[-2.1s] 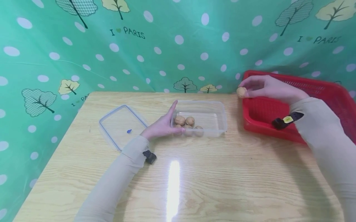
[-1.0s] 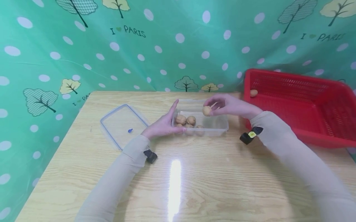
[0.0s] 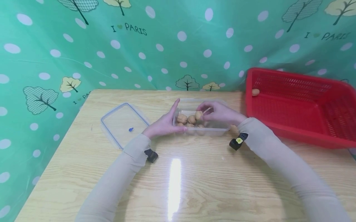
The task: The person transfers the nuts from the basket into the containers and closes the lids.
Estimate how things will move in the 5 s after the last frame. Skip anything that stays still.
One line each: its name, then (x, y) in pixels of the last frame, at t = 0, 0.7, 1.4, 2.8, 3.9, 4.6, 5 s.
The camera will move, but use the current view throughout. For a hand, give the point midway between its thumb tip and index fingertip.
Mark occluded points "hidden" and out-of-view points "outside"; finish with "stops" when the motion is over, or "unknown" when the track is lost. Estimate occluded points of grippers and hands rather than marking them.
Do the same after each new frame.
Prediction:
right hand: (198, 115) (200, 121) (202, 115) (233, 96) (255, 84) (256, 89) (257, 92)

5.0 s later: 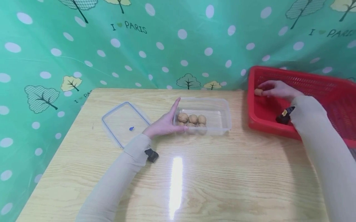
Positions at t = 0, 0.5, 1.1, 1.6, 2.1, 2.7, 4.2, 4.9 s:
walnut: (258, 92) (259, 94) (258, 97) (258, 91) (261, 85) (251, 85) (211, 123) hidden
right hand: (259, 91) (259, 94) (257, 97) (259, 90) (261, 84) (252, 84) (209, 122) (210, 123)

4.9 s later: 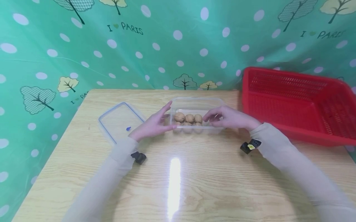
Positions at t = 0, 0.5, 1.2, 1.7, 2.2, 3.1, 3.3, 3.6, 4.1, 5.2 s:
clear lid with blue rim: (123, 125) (123, 125) (123, 125) (126, 126) (129, 130) (129, 128) (127, 130) (126, 130) (126, 130) (177, 105)
left hand: (171, 112) (144, 110) (112, 109) (110, 113) (108, 116) (111, 120) (110, 120) (109, 122) (106, 122) (150, 101)
right hand: (206, 122) (197, 119) (179, 123) (173, 130) (170, 135) (152, 132) (150, 134) (149, 134) (149, 133) (198, 95)

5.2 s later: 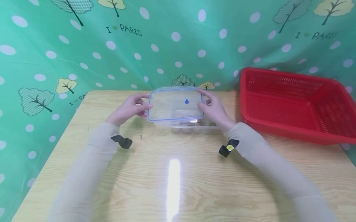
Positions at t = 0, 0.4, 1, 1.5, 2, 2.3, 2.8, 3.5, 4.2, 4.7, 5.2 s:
clear lid with blue rim: (176, 105) (192, 107) (197, 111) (197, 112) (189, 110) (186, 109) stops
clear plastic container: (196, 118) (196, 118) (196, 118) (197, 117) (190, 115) (186, 114) stops
left hand: (148, 102) (165, 105) (171, 106) (171, 105) (163, 104) (160, 103) (160, 102) (160, 101) (159, 104) (160, 107) (160, 106)
right hand: (196, 96) (211, 97) (217, 102) (218, 104) (210, 104) (207, 103) (206, 104) (208, 105) stops

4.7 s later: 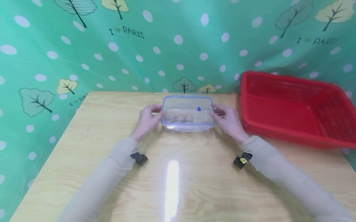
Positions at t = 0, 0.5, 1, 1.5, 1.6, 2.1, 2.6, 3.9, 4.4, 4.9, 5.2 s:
clear lid with blue rim: (188, 111) (188, 111) (188, 111) (187, 111) (187, 111) (187, 111) (187, 111) (188, 113) (190, 124) stops
clear plastic container: (188, 116) (188, 116) (188, 116) (187, 116) (187, 116) (187, 116) (187, 116) (188, 117) (189, 128) stops
left hand: (161, 109) (161, 108) (164, 103) (174, 111) (174, 112) (173, 112) (173, 113) (174, 116) (175, 127) (181, 116) (181, 116)
right hand: (210, 108) (210, 109) (207, 109) (193, 113) (192, 113) (192, 114) (192, 115) (194, 117) (196, 128) (194, 121) (192, 115)

